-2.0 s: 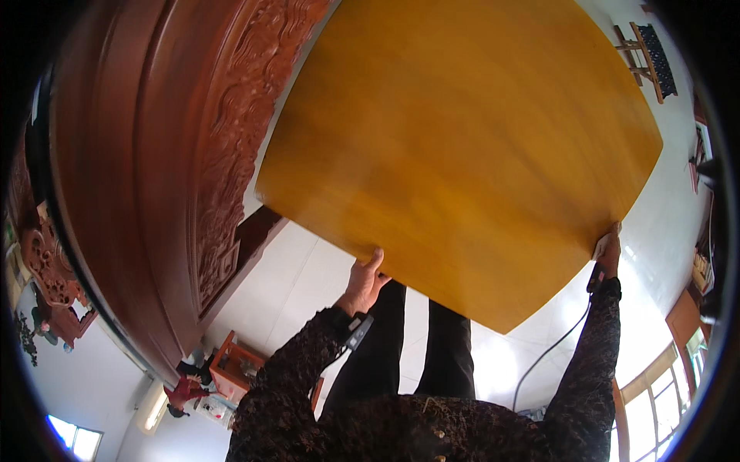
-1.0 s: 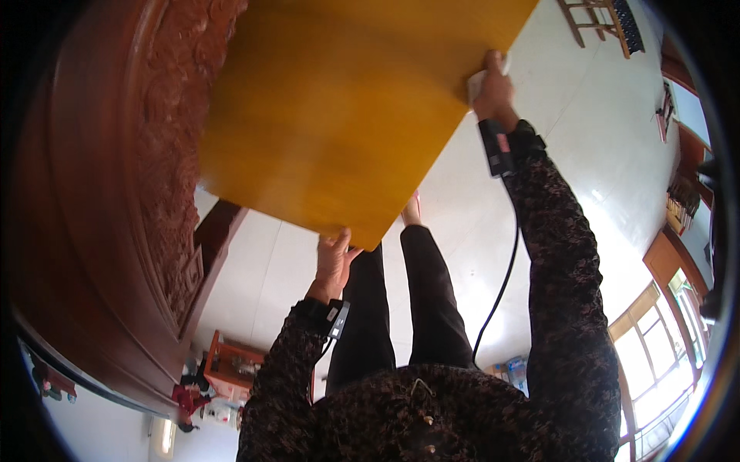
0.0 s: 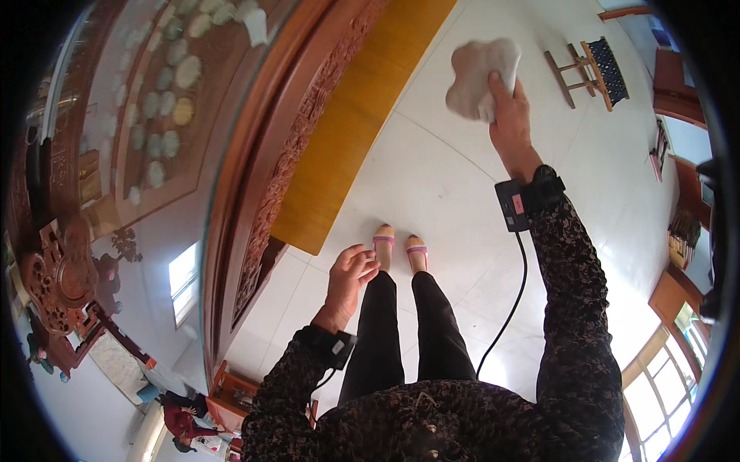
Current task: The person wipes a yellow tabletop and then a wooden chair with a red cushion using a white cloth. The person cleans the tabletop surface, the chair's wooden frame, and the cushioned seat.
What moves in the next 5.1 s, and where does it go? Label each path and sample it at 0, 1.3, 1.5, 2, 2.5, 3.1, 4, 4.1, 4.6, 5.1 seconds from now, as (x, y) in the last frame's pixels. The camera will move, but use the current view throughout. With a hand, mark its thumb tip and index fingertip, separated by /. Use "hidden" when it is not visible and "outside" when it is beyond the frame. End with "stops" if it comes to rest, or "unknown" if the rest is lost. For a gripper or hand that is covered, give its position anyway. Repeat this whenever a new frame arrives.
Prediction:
white cloth: (482, 79) (333, 170) (309, 179) (251, 300) (363, 17) outside outside outside outside outside
left hand: (363, 255)/(365, 248) (230, 314)/(224, 282) (237, 315)/(233, 285) (240, 310)/(234, 275) (224, 308)/(226, 281) (220, 314)/(225, 296) unknown
right hand: (493, 77)/(487, 66) (329, 182)/(324, 162) (300, 217)/(291, 185) (242, 312)/(229, 294) (348, 80)/(351, 13) (359, 52)/outside outside outside outside outside

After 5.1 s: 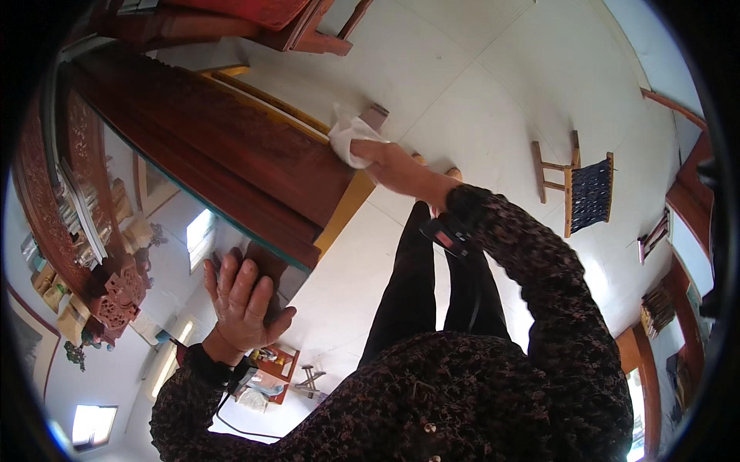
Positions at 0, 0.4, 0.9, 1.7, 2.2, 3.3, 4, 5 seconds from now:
white cloth: (350, 139) (250, 127) (254, 155) (374, 116) (385, 130) (236, 113) (202, 66) (320, 67)
left hand: (291, 309)/(271, 277) (299, 309)/(287, 279) (300, 303)/(286, 273) (281, 328)/(262, 301) (282, 331)/(263, 303) (302, 313)/(291, 282) (317, 315)/(319, 287) (319, 317)/(322, 296)
right hand: (377, 166)/(353, 156) (292, 152)/(255, 146) (306, 184)/(261, 181) (385, 135)/(373, 130) (381, 133)/(376, 128) (273, 138)/(239, 133) (221, 72)/(208, 71) (334, 77)/(313, 81)

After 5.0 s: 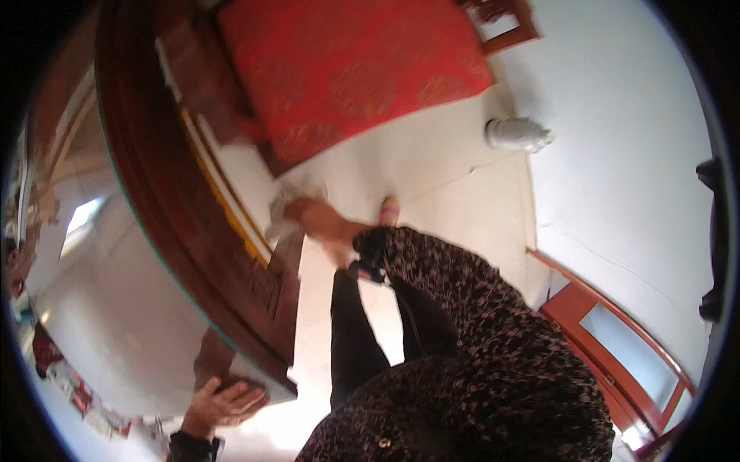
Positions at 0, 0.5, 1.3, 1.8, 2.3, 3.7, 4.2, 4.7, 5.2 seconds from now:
white cloth: (293, 204) (532, 4) (474, 70) (495, 71) (468, 91) (520, 193) (437, 322) (414, 319) (433, 313)
left hand: (253, 406)/(263, 395) (282, 404)/(284, 387) (390, 132)/(398, 92) (361, 125)/(378, 102) (408, 71)/(403, 29) (379, 53)/(377, 5) (359, 14)/outside (367, 1)/outside (382, 39)/outside
right hand: (299, 220)/(281, 214) (522, 26)/(519, 7) (479, 87)/(472, 74) (496, 98)/(491, 78) (468, 101)/(466, 92) (534, 201)/(526, 194) (444, 321)/(443, 312) (418, 325)/(418, 318) (435, 315)/(436, 311)

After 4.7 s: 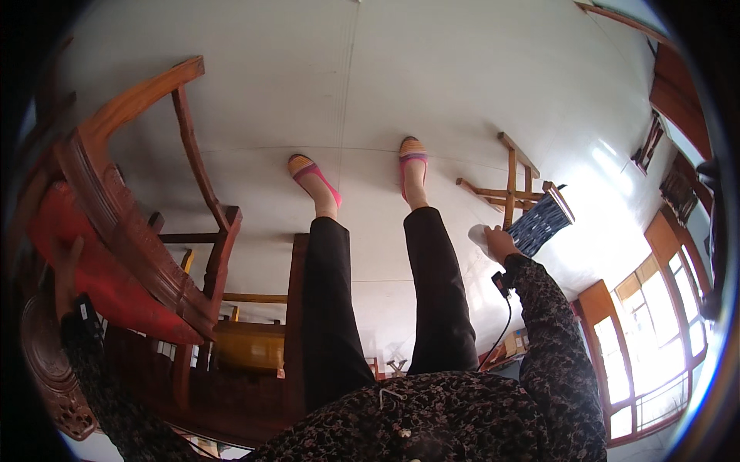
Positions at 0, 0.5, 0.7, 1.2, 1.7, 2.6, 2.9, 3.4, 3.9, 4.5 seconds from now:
white cloth: (481, 238) (485, 244) (468, 242) (462, 203) (451, 154) (380, 196) (414, 181) (338, 138) (181, 185) (60, 179)
folding stool with dark woven seat: (523, 206) (504, 201) (492, 192) (436, 157) (392, 186) (371, 197) (384, 181) (317, 190) stops
left hand: (79, 238)/(53, 232) (104, 219)/(70, 215) (111, 213)/(66, 209) (119, 224)/(85, 213) (114, 207)/(70, 204) (88, 221)/(43, 216) (83, 221)/(45, 210) (90, 224)/(52, 206) (146, 260)/(101, 254) (157, 257)/(109, 258)
right hand: (490, 244)/(487, 232) (488, 247)/(489, 237) (465, 243)/(468, 229) (421, 174)/(418, 166) (441, 162)/(441, 152) (376, 192)/(382, 190) (408, 182)/(414, 186) (328, 132)/(336, 135) (171, 185)/(172, 176) (63, 164)/(51, 170)

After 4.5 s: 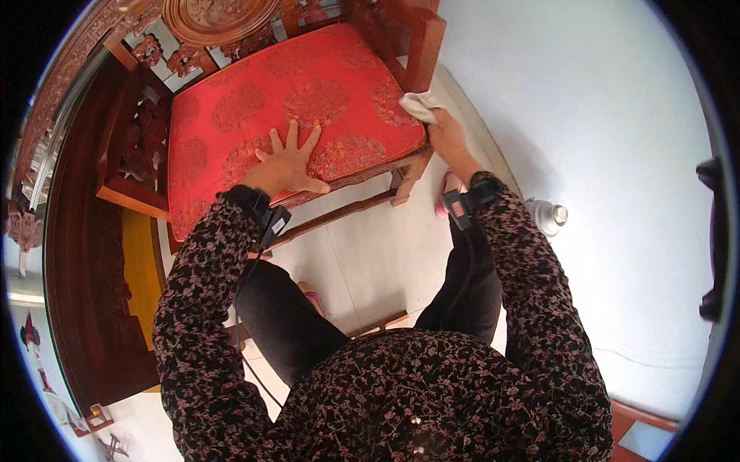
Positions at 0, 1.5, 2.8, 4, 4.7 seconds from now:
white cloth: (420, 107) (443, 146) (390, 212) (381, 212) (405, 210)
left hand: (324, 196)/(317, 131) (317, 191)/(318, 128) (344, 188)/(342, 136) (355, 193)/(352, 133) (352, 186)/(354, 141)
right hand: (435, 120)/(431, 102) (441, 157)/(433, 156) (416, 213)/(409, 204) (395, 212)/(388, 203) (414, 220)/(409, 211)

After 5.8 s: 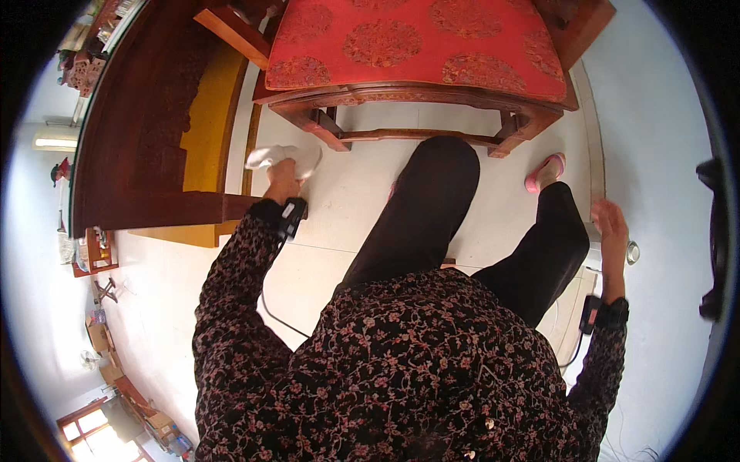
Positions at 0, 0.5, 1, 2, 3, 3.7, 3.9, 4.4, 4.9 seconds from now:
white cloth: (283, 158) (307, 161) (370, 159) (451, 156) (321, 171) (285, 140) (246, 128) (255, 104) (230, 149)
left hand: (304, 178)/(296, 164) (320, 173)/(320, 165) (354, 160)/(356, 148) (423, 156)/(437, 147) (329, 166)/(327, 163) (294, 142)/(291, 134) (273, 138)/(269, 125) (275, 126)/(274, 117) (234, 165)/(225, 158)
right hand: (603, 211)/(602, 201) (603, 257)/(599, 247) (604, 261)/(601, 254) (597, 270)/(593, 261) (605, 256)/(602, 251) (604, 247)/(601, 242) stops

